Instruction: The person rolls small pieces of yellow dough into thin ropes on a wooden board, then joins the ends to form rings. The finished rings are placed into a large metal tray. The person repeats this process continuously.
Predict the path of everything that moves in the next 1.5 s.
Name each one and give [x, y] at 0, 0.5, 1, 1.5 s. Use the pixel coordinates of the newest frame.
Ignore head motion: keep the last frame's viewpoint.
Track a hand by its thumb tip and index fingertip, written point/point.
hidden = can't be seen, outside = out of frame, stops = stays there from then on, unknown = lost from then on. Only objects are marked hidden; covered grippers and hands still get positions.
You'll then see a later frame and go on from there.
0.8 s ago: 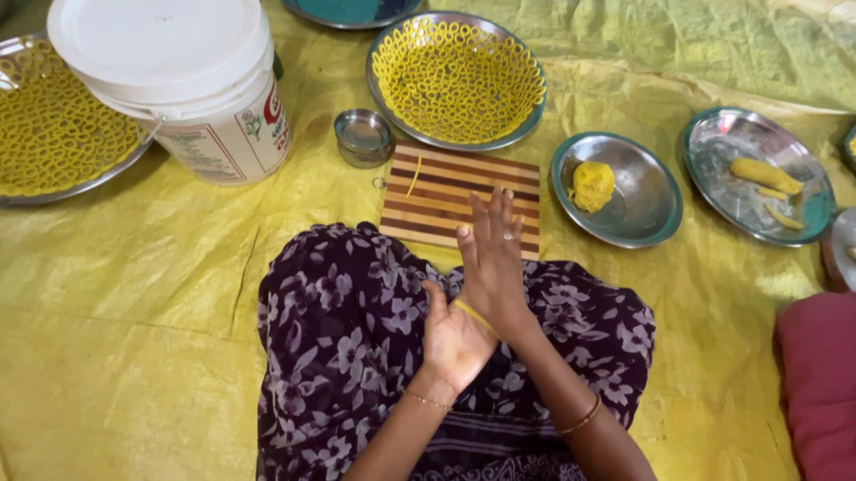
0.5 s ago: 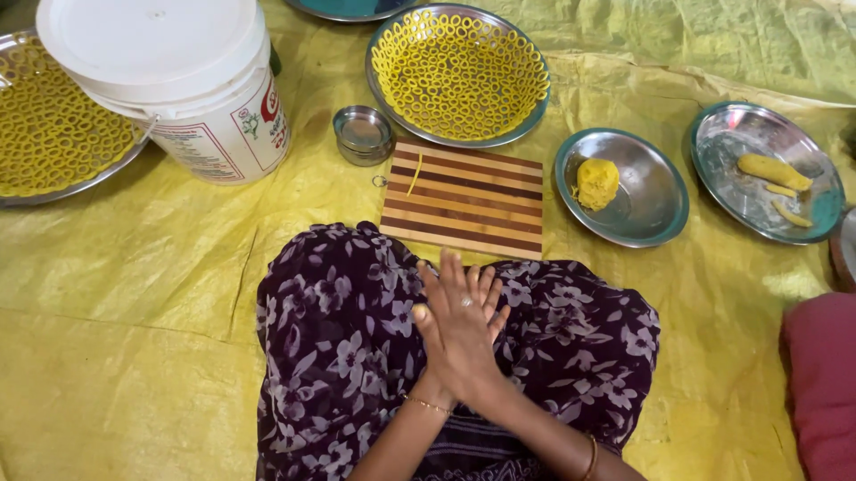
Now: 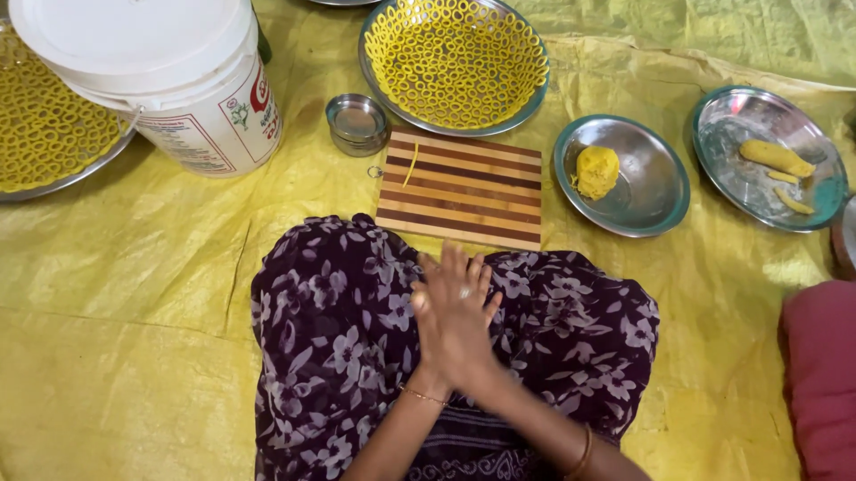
thin yellow dough rope: [451, 307] [442, 299] [438, 310] [104, 433]
left hand: [418, 289]/[450, 249] [410, 280]/[473, 264] [369, 290]/[435, 256] [41, 425]/[57, 433]
right hand: [434, 272]/[453, 237] [440, 240]/[456, 205] [506, 233]/[507, 202] [817, 356]/[814, 326]

